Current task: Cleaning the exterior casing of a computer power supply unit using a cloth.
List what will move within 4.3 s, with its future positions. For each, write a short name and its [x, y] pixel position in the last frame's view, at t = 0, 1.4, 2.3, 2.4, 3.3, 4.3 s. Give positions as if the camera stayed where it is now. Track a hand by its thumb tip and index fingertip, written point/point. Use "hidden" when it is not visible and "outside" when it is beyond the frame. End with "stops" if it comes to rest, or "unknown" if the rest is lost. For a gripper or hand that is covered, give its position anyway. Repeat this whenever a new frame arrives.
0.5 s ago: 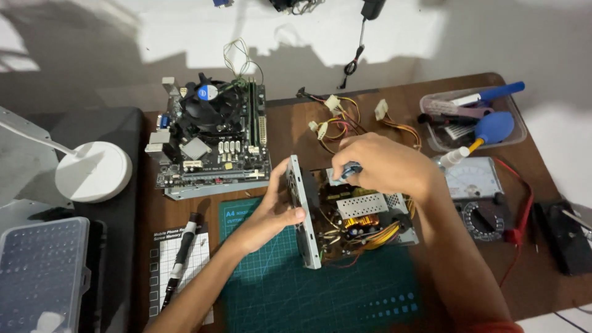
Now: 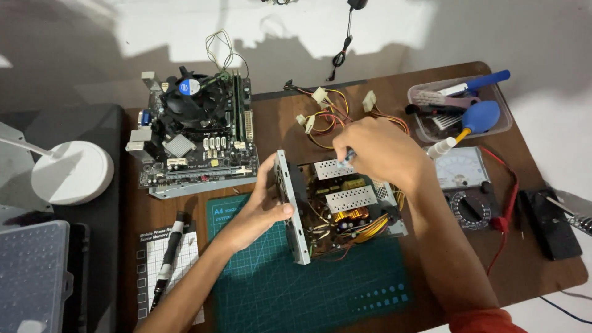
light blue cleaning cloth: [348, 158] hidden [321, 161] [324, 165] [340, 157] [303, 178]
right hand: [352, 161]/[346, 166] [367, 178]/[364, 190] [319, 171]/[311, 166] [323, 177]/[318, 170] [340, 167]/[335, 163] [300, 171]/[288, 166]

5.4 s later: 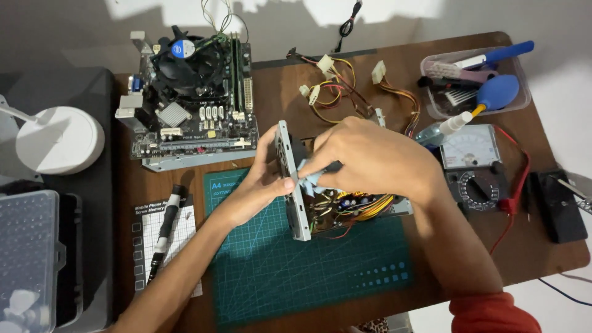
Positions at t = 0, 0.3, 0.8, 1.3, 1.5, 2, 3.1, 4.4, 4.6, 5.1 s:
light blue cleaning cloth: [313, 178] [299, 136] [310, 161] [302, 157] [298, 158] [298, 165] [298, 155] [303, 157] [301, 158] [291, 169]
right hand: [319, 181]/[305, 182] [316, 133]/[299, 128] [313, 150]/[287, 137] [317, 167]/[294, 147] [311, 160]/[300, 154] [304, 163]/[278, 154] [307, 155]/[288, 146] [306, 163]/[291, 160] [302, 168]/[289, 160] [300, 180]/[284, 163]

